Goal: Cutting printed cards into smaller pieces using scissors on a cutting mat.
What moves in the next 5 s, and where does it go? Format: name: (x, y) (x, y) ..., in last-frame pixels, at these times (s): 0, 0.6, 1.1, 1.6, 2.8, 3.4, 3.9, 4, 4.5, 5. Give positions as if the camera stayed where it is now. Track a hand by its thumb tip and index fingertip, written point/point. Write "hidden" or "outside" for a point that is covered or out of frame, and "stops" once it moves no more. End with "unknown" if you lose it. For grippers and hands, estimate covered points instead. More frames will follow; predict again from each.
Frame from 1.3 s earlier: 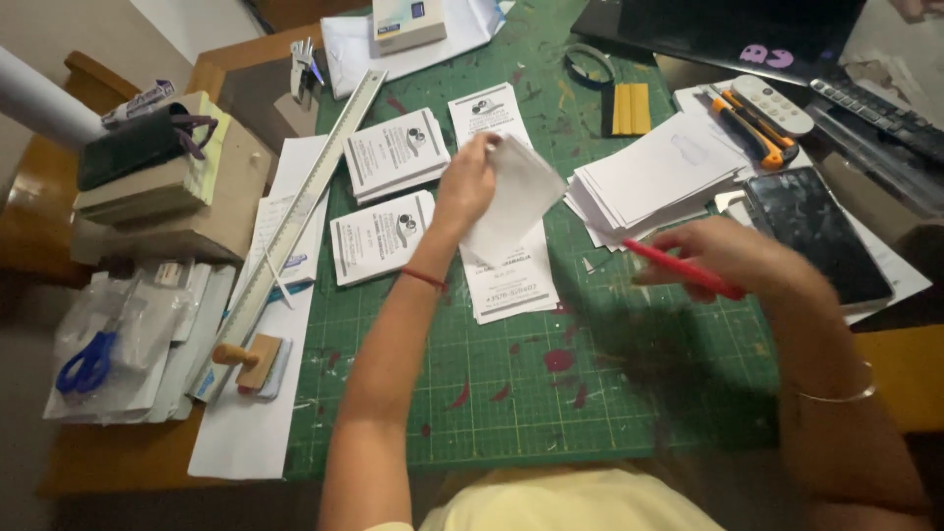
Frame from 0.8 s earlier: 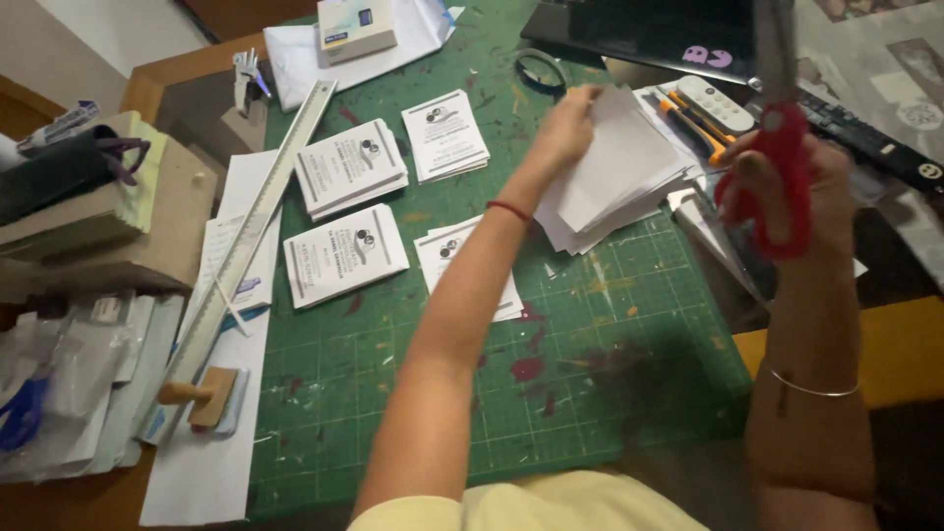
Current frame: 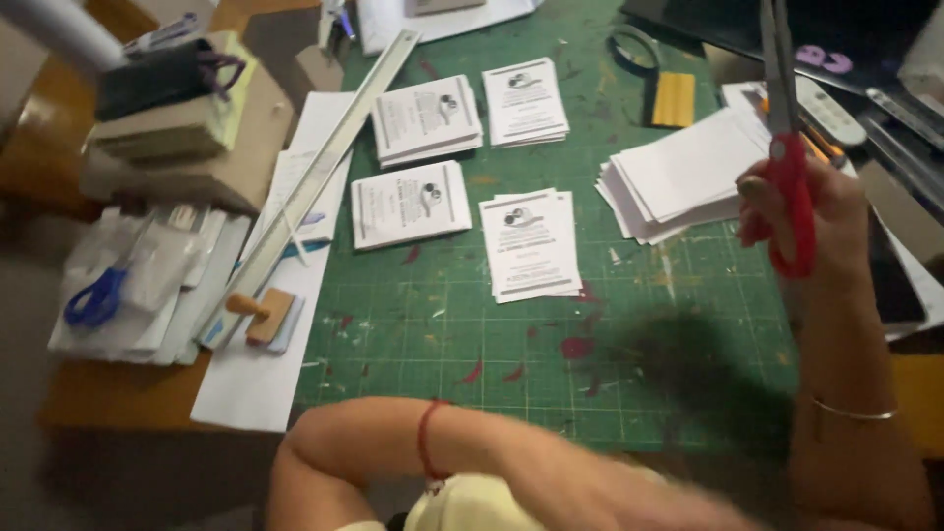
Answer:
red-handled scissors: (786, 145) (723, 177) (667, 197) (661, 201) (745, 171) (663, 255) (625, 254) stops
folded printed card: (529, 246) (529, 246) (535, 245) (568, 214) (572, 273) (500, 182) (530, 201) (534, 204) (546, 206) (546, 207)
left hand: (652, 424)/(725, 398) (561, 297)/(560, 212) (544, 273)/(543, 219) (517, 207)/(522, 178) (509, 242)/(554, 239) (461, 191)/(471, 149) (487, 224)/(508, 169) (494, 225)/(513, 172) (503, 229)/(521, 175) (503, 228)/(522, 176)
right hand: (743, 177)/(745, 181) (702, 216)/(701, 193) (658, 237)/(653, 217) (622, 241)/(641, 194) (702, 226)/(716, 176) (670, 287)/(646, 261) (630, 287)/(613, 263) (625, 285)/(614, 265) (621, 287)/(612, 273) (622, 288)/(613, 276)

